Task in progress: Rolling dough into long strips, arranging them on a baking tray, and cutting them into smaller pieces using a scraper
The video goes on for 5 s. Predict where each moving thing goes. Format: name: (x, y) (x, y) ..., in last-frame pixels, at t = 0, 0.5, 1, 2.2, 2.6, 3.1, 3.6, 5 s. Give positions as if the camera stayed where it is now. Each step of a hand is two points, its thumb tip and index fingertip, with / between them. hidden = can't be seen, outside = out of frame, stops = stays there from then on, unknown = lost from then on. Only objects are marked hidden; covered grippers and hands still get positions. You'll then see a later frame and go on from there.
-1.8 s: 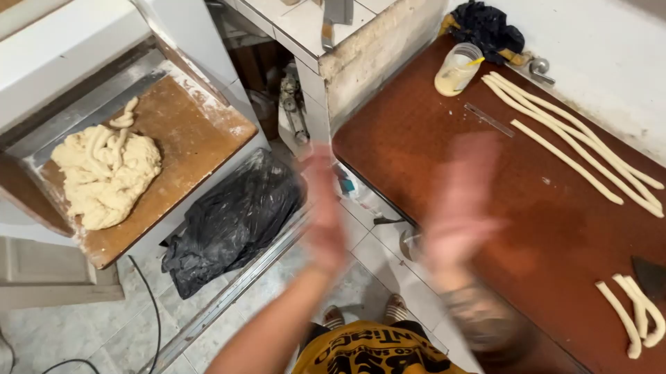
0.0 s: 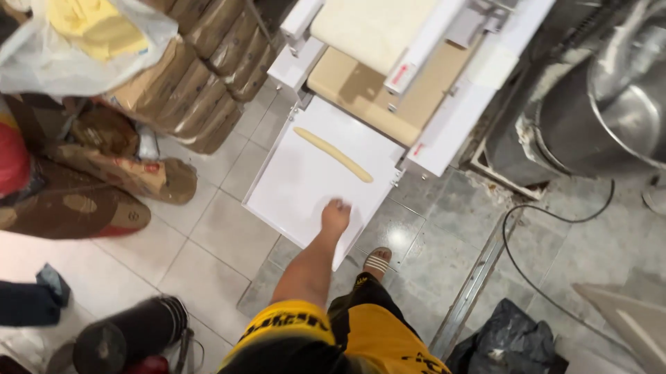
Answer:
long dough strip: (333, 154) (335, 151) (331, 186) outside outside outside outside outside
left hand: (349, 204)/(340, 200) (356, 154)/(356, 161) (342, 218)/(341, 203) outside outside outside outside outside

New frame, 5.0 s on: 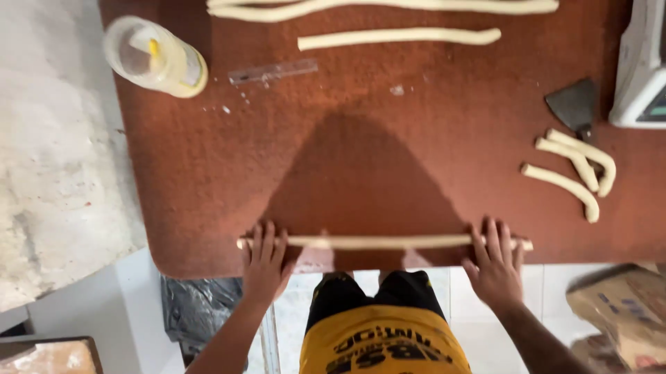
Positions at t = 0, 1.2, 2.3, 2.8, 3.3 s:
long dough strip: (383, 242) (382, 230) (382, 238) (407, 21) (405, 37)
left hand: (296, 260)/(284, 230) (388, 256)/(385, 223) (283, 217)/(281, 210) (255, 59)/(257, 33) (331, 325)/(332, 317)
right hand: (464, 261)/(474, 225) (377, 257)/(384, 219) (476, 216)/(487, 214) (554, 25)/(550, 3) (392, 249)/(380, 236)

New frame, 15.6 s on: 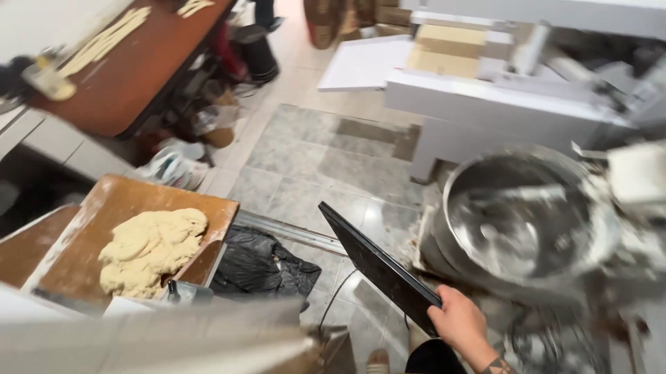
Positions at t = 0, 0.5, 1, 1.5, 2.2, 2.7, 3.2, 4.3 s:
black baking tray: (380, 268) (351, 189) (306, 122) (253, 77) (180, 52) (158, 63) (174, 83) (159, 65)
right hand: (434, 308)/(437, 307) (398, 181)/(398, 180) (331, 88)/(336, 86) (286, 10)/(283, 6) (172, 35)/(171, 33) (138, 91)/(141, 91) (209, 37)/(215, 51) (198, 25)/(207, 25)

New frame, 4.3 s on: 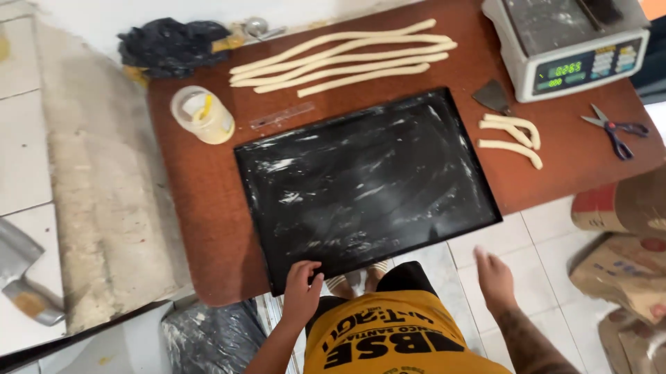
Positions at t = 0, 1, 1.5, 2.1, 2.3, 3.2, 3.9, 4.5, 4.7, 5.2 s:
long dough strip: (333, 37) (333, 37) (322, 39) (349, 13) (360, 63) (340, 129) (333, 124) (328, 123) (328, 122) (344, 120)
left hand: (319, 273)/(319, 263) (282, 98)/(263, 95) (264, 68)/(259, 65) (292, 44)/(284, 45) (287, 82)/(281, 84) (265, 167)/(261, 160) (252, 160)/(249, 152) (242, 150)/(242, 150) (241, 151)/(242, 149) (254, 156)/(254, 140)
right hand: (473, 251)/(483, 274) (429, 63)/(430, 52) (391, 34)/(395, 24) outside (416, 3)/(414, 16) (334, 142)/(332, 130) (326, 140)/(320, 129) (333, 133)/(326, 127) (336, 135)/(329, 125) (374, 132)/(366, 119)

